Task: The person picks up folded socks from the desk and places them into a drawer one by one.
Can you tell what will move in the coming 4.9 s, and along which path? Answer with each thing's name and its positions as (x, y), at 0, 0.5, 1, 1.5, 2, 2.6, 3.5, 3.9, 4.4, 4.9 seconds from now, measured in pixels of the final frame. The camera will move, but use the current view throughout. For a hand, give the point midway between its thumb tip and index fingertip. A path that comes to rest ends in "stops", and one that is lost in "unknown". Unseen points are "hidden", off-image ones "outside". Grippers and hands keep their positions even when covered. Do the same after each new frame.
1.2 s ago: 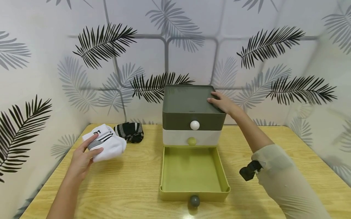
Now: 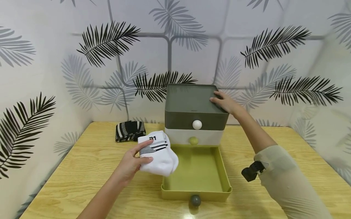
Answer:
folded white socks with black stripes: (159, 154) (177, 164) (197, 169) (203, 169) (207, 170) stops
left hand: (156, 147) (173, 155) (191, 158) (199, 159) (202, 162) (204, 163) (185, 148) (148, 125) (120, 118) (125, 127)

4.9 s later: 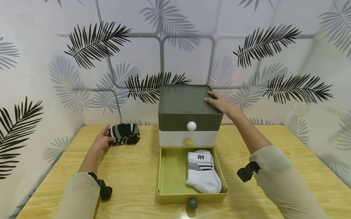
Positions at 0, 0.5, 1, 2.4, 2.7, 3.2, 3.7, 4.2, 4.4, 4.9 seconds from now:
folded black patterned socks: (124, 134) (128, 136) (129, 137) (130, 144) (128, 146) (130, 149) (131, 145) (132, 146) (133, 150) (141, 162)
left hand: (118, 129) (122, 131) (130, 135) (133, 138) (133, 139) (134, 140) (134, 136) (134, 137) (135, 140) (143, 150)

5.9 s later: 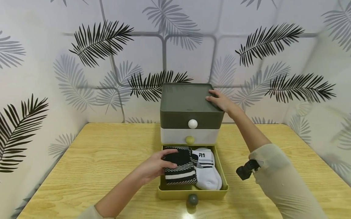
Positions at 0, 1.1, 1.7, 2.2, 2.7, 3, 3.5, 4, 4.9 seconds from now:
yellow-green drawer with dark round knob: (192, 172) (192, 172) (192, 172) (192, 172) (192, 171) (192, 170) (190, 165) (189, 159) (189, 155)
left hand: (178, 154) (181, 160) (194, 179) (201, 198) (202, 191) (202, 188) (198, 178) (196, 166) (195, 157)

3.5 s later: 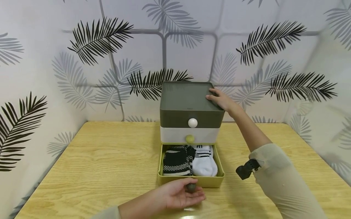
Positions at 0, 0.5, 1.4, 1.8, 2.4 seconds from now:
yellow-green drawer with dark round knob: (190, 164) (189, 159) (189, 154) (189, 152) (188, 148)
left hand: (198, 177) (196, 165) (195, 157) (195, 152) (194, 147)

